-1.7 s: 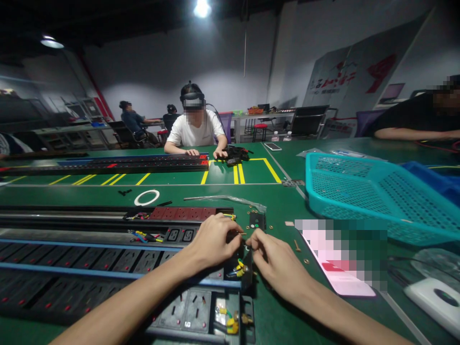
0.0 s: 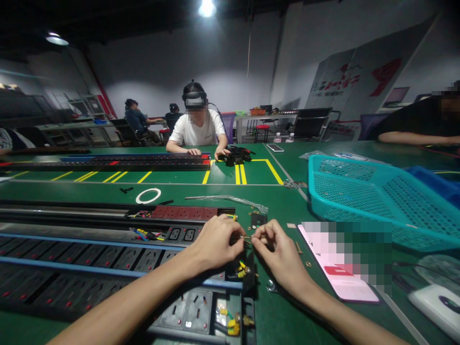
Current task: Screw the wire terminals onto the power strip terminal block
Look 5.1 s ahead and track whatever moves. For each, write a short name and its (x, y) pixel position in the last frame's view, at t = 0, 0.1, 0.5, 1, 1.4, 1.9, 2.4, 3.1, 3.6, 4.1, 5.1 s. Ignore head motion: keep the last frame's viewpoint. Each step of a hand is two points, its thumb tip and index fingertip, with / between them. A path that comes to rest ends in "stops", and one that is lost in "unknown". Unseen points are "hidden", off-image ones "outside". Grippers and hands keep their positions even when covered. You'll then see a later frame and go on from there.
black metal end plate: hidden hidden hidden hidden hidden hidden (261, 250) (261, 238) (246, 239) stops
left hand: (241, 241)/(244, 241) (241, 241)/(244, 241) (242, 241)/(244, 241) (241, 242)/(245, 241) (244, 243)/(254, 237) (247, 242)/(249, 239) (244, 239)/(244, 239) (242, 239)/(243, 240) (239, 237)/(241, 240) (242, 255)/(249, 220) (239, 254)/(246, 219)
right hand: (254, 235)/(268, 241) (253, 236)/(267, 242) (251, 238)/(265, 243) (248, 241)/(257, 235) (245, 242)/(256, 229) (250, 244)/(252, 225) (268, 239)/(263, 231) (259, 228)/(261, 226) (249, 237)/(252, 235) (256, 237)/(246, 231) (253, 255)/(238, 240)

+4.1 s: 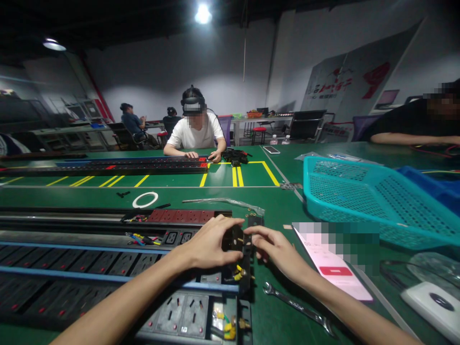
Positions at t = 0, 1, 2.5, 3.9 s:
left hand: (239, 257)/(245, 223) (236, 256)/(242, 221) (237, 254)/(240, 229) (239, 255)/(239, 231)
right hand: (252, 239)/(243, 233) (250, 257)/(235, 243) (260, 239)/(253, 243) (243, 240)/(241, 242)

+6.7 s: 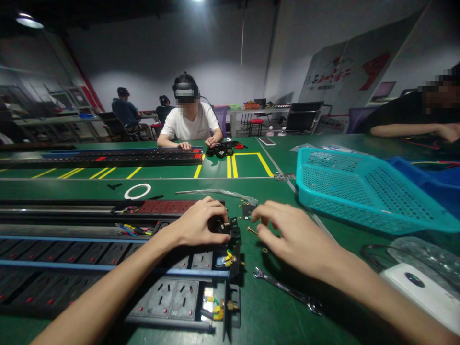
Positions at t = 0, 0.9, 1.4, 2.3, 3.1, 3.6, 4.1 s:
small brass nut: (265, 251) (265, 251) (244, 233) (235, 233) (234, 231) hidden hidden
left hand: (229, 239)/(227, 227) (231, 244)/(237, 203) (231, 249)/(239, 206) (232, 249)/(239, 217) stops
right hand: (259, 226)/(252, 223) (279, 250)/(270, 257) (249, 236)/(244, 238) (236, 234)/(236, 234) (237, 233)/(235, 233) (237, 230)/(236, 239) (237, 231)/(235, 238)

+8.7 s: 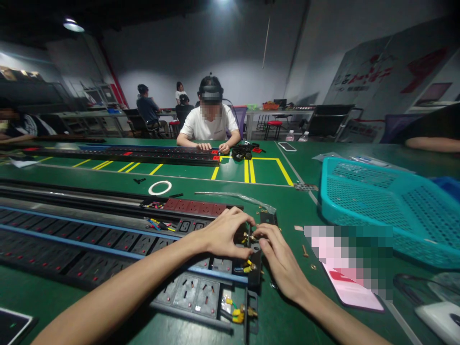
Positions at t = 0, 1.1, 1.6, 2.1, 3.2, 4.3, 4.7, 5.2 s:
left hand: (250, 254)/(255, 228) (251, 254)/(254, 227) (251, 253)/(254, 222) (252, 254)/(253, 225) (252, 259)/(242, 237) (253, 262)/(246, 238) stops

